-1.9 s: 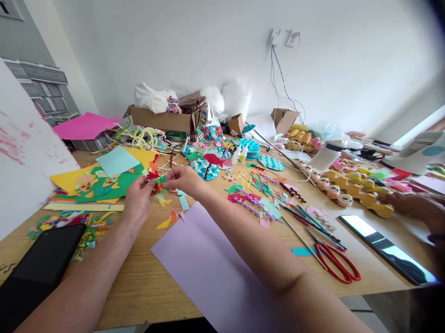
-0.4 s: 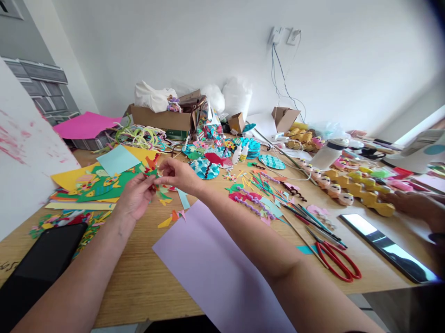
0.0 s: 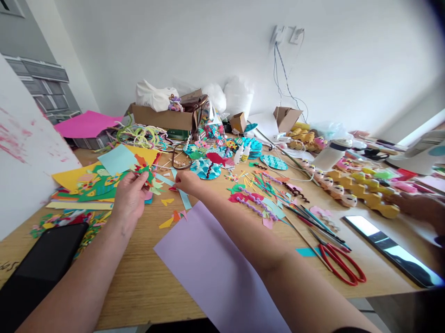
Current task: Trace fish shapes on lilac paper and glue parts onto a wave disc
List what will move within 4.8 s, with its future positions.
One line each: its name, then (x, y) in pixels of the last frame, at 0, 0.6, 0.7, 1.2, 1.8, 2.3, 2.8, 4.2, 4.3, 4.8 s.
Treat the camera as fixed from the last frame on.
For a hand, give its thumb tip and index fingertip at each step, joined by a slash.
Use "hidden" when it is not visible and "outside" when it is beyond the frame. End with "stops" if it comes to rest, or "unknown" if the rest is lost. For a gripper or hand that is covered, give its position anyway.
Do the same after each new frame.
bunch of multicolored paper scraps: (147, 176) (147, 176) (147, 176) (148, 176) (149, 176) (148, 175) (147, 175) (160, 180) (160, 180) (154, 177)
small red paper scrap: hidden (170, 187) (170, 187) (174, 193) (173, 193) (168, 203) (168, 201) (160, 186) (161, 184) hidden
left hand: (152, 172)/(146, 174) (153, 173)/(148, 175) (154, 173)/(148, 175) (155, 174)/(150, 175) (156, 175)/(151, 175) (154, 174)/(147, 176) (154, 173)/(148, 174) (162, 176)/(162, 174) (164, 177)/(164, 175) (161, 177)/(158, 174)
right hand: (174, 187)/(176, 185) (174, 184)/(174, 185) (175, 182)/(175, 184) (177, 190)/(175, 187) (173, 196)/(174, 192) (167, 206)/(167, 199) (170, 205)/(170, 200) (156, 183)/(168, 178) (158, 182)/(169, 177) (161, 182)/(165, 177)

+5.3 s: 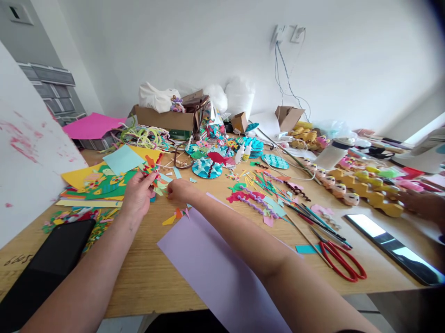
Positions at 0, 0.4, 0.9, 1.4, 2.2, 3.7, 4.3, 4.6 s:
pink paper scrap: (186, 212) (186, 212) (186, 212) (184, 213) (181, 216) (176, 219) (178, 215) (178, 211)
right hand: (170, 198)/(170, 196) (176, 196)/(171, 195) (188, 211)/(184, 212) (188, 211)/(185, 209) (183, 213)/(179, 212) (178, 216)/(171, 219) (178, 210)/(173, 211) (183, 215)/(178, 209)

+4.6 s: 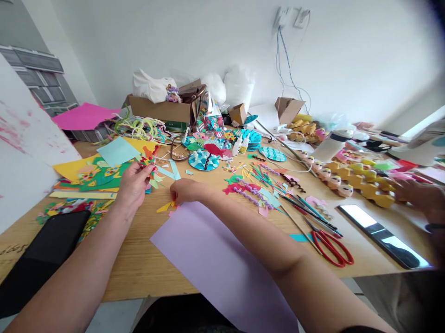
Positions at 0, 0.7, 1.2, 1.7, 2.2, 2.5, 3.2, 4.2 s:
bunch of multicolored paper scraps: (148, 165) (146, 165) (145, 164) (145, 165) (154, 170) (157, 171) (158, 174) (107, 136)
long yellow paper scrap: (163, 207) (164, 198) (162, 200) (165, 192) (154, 167) hidden hidden hidden
orange paper scrap: (172, 203) (175, 190) (172, 191) (169, 192) hidden hidden hidden hidden
pink paper scrap: (174, 203) (174, 195) (167, 204) (167, 200) (155, 177) (158, 176) hidden hidden
left hand: (157, 166)/(152, 164) (154, 165)/(150, 163) (153, 164)/(147, 163) (151, 164)/(147, 162) (162, 170)/(157, 168) (159, 167)/(158, 166) (166, 171)/(163, 169) (116, 139)/(111, 135)
right hand: (178, 206)/(174, 200) (182, 191)/(179, 188) (170, 201)/(164, 195) (172, 195)/(172, 194) (158, 174)/(161, 175) (163, 173)/(166, 174) (159, 176)/(164, 174) (171, 194)/(167, 196)

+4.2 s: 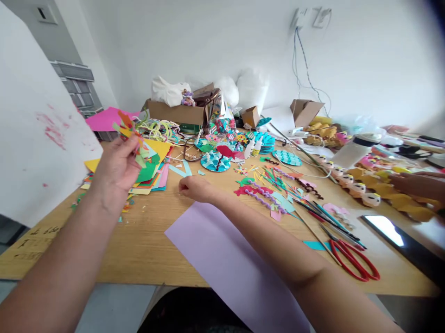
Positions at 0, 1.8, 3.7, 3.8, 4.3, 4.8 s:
bunch of multicolored paper scraps: (133, 137) hidden (168, 170) (186, 177) (233, 206) (230, 213)
right hand: (185, 192)/(181, 194) (235, 201)/(231, 203) (199, 193)/(194, 193) (225, 212)/(220, 213) (289, 226)/(283, 225) (357, 262)/(350, 260)

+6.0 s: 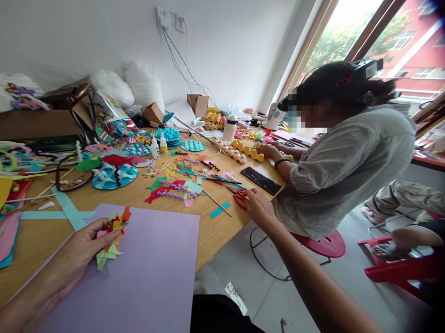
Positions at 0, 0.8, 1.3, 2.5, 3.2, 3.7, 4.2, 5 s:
bunch of multicolored paper scraps: (114, 236) (117, 236) (120, 236) (116, 235) (106, 234) (120, 231) (124, 231) (127, 230)
twisted purple pipe cleaner: (175, 195) (175, 195) (175, 195) (162, 188) stops
left hand: (126, 232)/(119, 229) (129, 230)/(127, 225) (132, 231)/(129, 225) (128, 229)/(125, 226) (119, 228)/(116, 223) (133, 225)/(130, 221) (134, 226)/(131, 222) (138, 225)/(132, 222)
right hand: (244, 198)/(242, 198) (231, 193)/(230, 195) (195, 194)/(196, 192) (172, 188)/(172, 187) (183, 185)/(182, 184) (192, 206)/(192, 202) (216, 194)/(213, 192) (220, 188)/(220, 191)

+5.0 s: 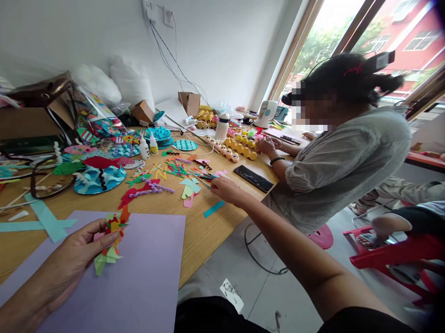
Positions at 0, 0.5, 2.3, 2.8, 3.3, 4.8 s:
bunch of multicolored paper scraps: (113, 238) (113, 240) (119, 235) (129, 283) (53, 242) (205, 190)
left hand: (125, 232)/(119, 228) (123, 233)/(122, 222) (121, 240)/(117, 227) outside/(63, 307) (41, 246)/(46, 236) (179, 205)/(178, 203)
right hand: (213, 188)/(213, 191) (217, 190)/(214, 192) (145, 207)/(146, 212) unknown

